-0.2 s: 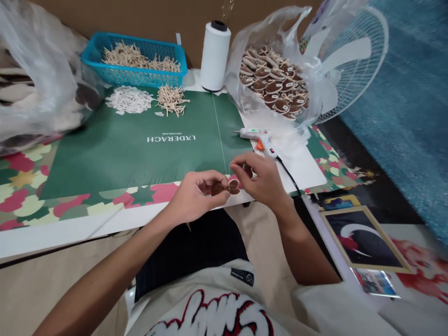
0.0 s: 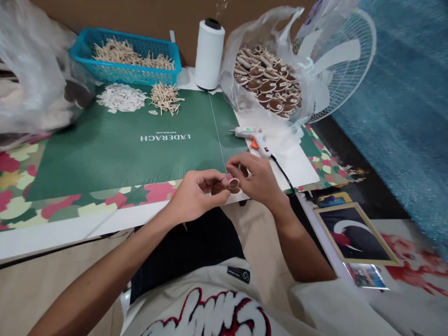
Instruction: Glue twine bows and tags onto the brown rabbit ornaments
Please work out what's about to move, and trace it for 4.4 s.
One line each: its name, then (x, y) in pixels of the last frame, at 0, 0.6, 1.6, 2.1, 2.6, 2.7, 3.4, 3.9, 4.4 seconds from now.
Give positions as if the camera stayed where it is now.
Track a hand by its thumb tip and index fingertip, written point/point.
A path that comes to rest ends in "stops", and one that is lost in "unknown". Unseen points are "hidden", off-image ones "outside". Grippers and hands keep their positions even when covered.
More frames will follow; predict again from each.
brown rabbit ornament: (228, 186) (217, 173) (222, 176) (215, 171) (216, 176) (218, 175) (218, 173) (213, 169) (213, 170)
left hand: (233, 195)/(230, 189) (225, 178)/(221, 178) (227, 183)/(224, 179) (222, 173)/(217, 172) (225, 181)/(223, 178) (225, 181)/(223, 178) (222, 178)/(220, 177) (220, 172)/(217, 171) (219, 175)/(217, 175)
right hand: (228, 167)/(228, 171) (227, 195)/(224, 201) (228, 169)/(222, 173) (223, 180)/(222, 187) (230, 168)/(224, 177) (228, 162)/(224, 172) (226, 170)/(222, 175) (222, 178)/(220, 185) (226, 180)/(222, 185)

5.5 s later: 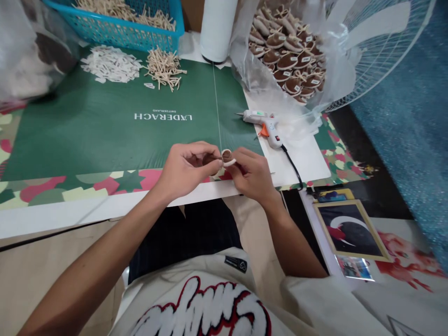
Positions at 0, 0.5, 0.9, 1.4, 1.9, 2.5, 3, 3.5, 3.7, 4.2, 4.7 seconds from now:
brown rabbit ornament: (220, 160) (220, 161) (218, 161) (217, 164) (221, 164) (221, 160) (222, 154) (227, 156) (229, 156) (222, 150) (219, 150)
left hand: (224, 164)/(222, 165) (226, 161)/(222, 165) (226, 164)/(223, 169) (228, 168)/(225, 170) (228, 171)/(226, 172) (228, 163)/(225, 164) (231, 155)/(222, 156) (236, 150)/(224, 155) (233, 150)/(227, 156) (229, 150)/(233, 150) (226, 148)/(222, 145)
right hand: (228, 163)/(228, 172) (227, 172)/(223, 180) (232, 165)/(226, 172) (235, 153)/(228, 162) (233, 149)/(228, 157) (226, 158)/(226, 165) (225, 157)/(223, 161) (235, 156)/(231, 161) (235, 155)/(233, 161) (234, 148)/(234, 154) (239, 136)/(235, 141)

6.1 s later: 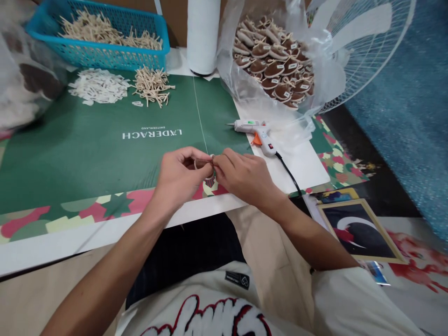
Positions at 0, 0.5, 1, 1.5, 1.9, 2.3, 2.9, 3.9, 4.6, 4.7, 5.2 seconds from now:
brown rabbit ornament: (208, 168) (208, 165) (204, 165) (203, 168) (200, 168) (194, 158) (180, 123) (115, 120) (142, 144) (147, 148) (162, 163)
white thread strand: (200, 118) (199, 116) (197, 117) (200, 118) (200, 114) (190, 103) (201, 103) (175, 103) stops
left hand: (215, 168)/(211, 163) (212, 161)/(202, 157) (212, 164)/(199, 154) (209, 162)/(208, 170) (212, 165)/(208, 173) (204, 163)/(195, 171) (182, 114)/(181, 122) (108, 109)/(101, 105) (144, 140)/(148, 140) (148, 147)/(150, 140) (158, 165)/(163, 161)
right hand: (217, 162)/(219, 169) (231, 158)/(224, 149) (211, 165)/(208, 153) (215, 165)/(212, 159) (208, 143)/(202, 145) (184, 129)/(183, 134) (195, 128)/(194, 134) (194, 124)/(200, 123) (170, 150)/(164, 128) (164, 151)/(153, 132) (159, 148)/(157, 160)

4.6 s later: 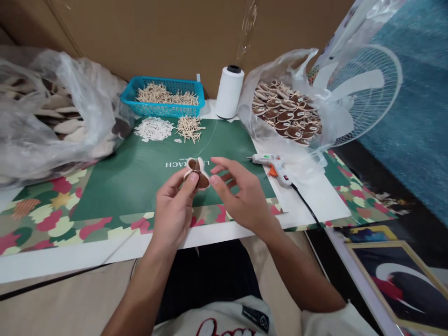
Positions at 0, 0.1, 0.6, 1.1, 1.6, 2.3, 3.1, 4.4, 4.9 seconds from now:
brown rabbit ornament: (197, 175) (200, 177) (208, 188) (189, 181) (167, 186) (165, 191) (165, 193) (184, 183) (192, 168)
white hot glue gun: (272, 164) (272, 164) (272, 164) (272, 164) (272, 164) (272, 164) (272, 164) (257, 162) (223, 137)
left hand: (201, 173)/(200, 171) (203, 177)/(202, 172) (207, 189)/(208, 186) (186, 179)/(191, 178) (167, 185)/(164, 180) (174, 192)/(174, 193) (172, 193)/(172, 192) (185, 191)/(189, 186) (198, 186)/(197, 172)
right hand: (214, 179)/(209, 163) (210, 179)/(203, 165) (208, 178)/(204, 185) (195, 179)/(187, 180) (182, 174)/(180, 169) (168, 182)/(173, 184) (156, 180)/(162, 190) (251, 191)/(245, 178) (220, 159)/(216, 152)

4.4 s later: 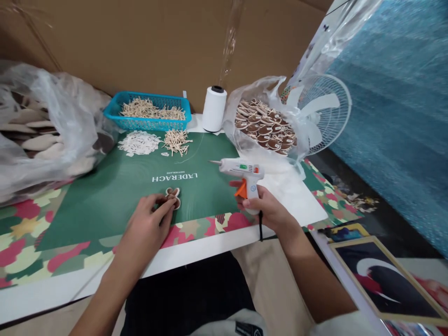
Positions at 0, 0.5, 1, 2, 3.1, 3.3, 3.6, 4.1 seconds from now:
brown rabbit ornament: (173, 199) (181, 183) (175, 178) (183, 185) (183, 185) (183, 185) (182, 184) (181, 180)
white hot glue gun: (244, 175) (211, 151) (208, 166) (210, 172) (212, 171) (213, 171) (214, 172) (216, 173)
left hand: (174, 207)/(179, 201) (188, 201)/(186, 186) (189, 203)/(189, 188) (186, 210)/(194, 199) (187, 210)/(192, 197) (186, 211)/(192, 197) (186, 210)/(192, 196) (185, 210)/(189, 198)
right hand: (240, 203)/(233, 190) (209, 173)/(205, 166) (213, 185)/(208, 181) (216, 191)/(214, 190) (218, 191)/(216, 190) (218, 191)/(216, 190) (219, 190)/(217, 191) (221, 194)/(216, 191)

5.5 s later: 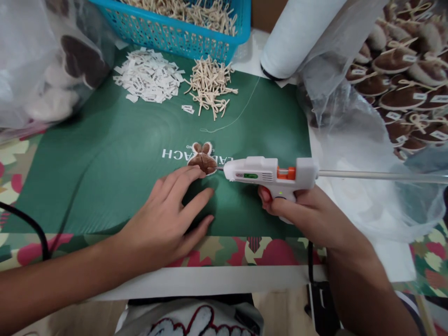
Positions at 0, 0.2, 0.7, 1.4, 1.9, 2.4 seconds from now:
brown rabbit ornament: (202, 161) (202, 160) (202, 160) (201, 159) (197, 161) (192, 164)
white hot glue gun: (273, 176) (274, 176) (276, 174) (304, 151) (308, 154) (320, 162)
left hand: (201, 213)/(211, 195) (202, 213)/(211, 195) (202, 212)/(210, 195) (203, 214)/(210, 195) (203, 215)/(208, 196) (207, 230)/(212, 197)
right hand: (264, 203)/(263, 203) (264, 203)/(264, 203) (266, 203)/(264, 201) (288, 167)/(283, 169) (306, 151)/(315, 174) (205, 105)/(207, 109)

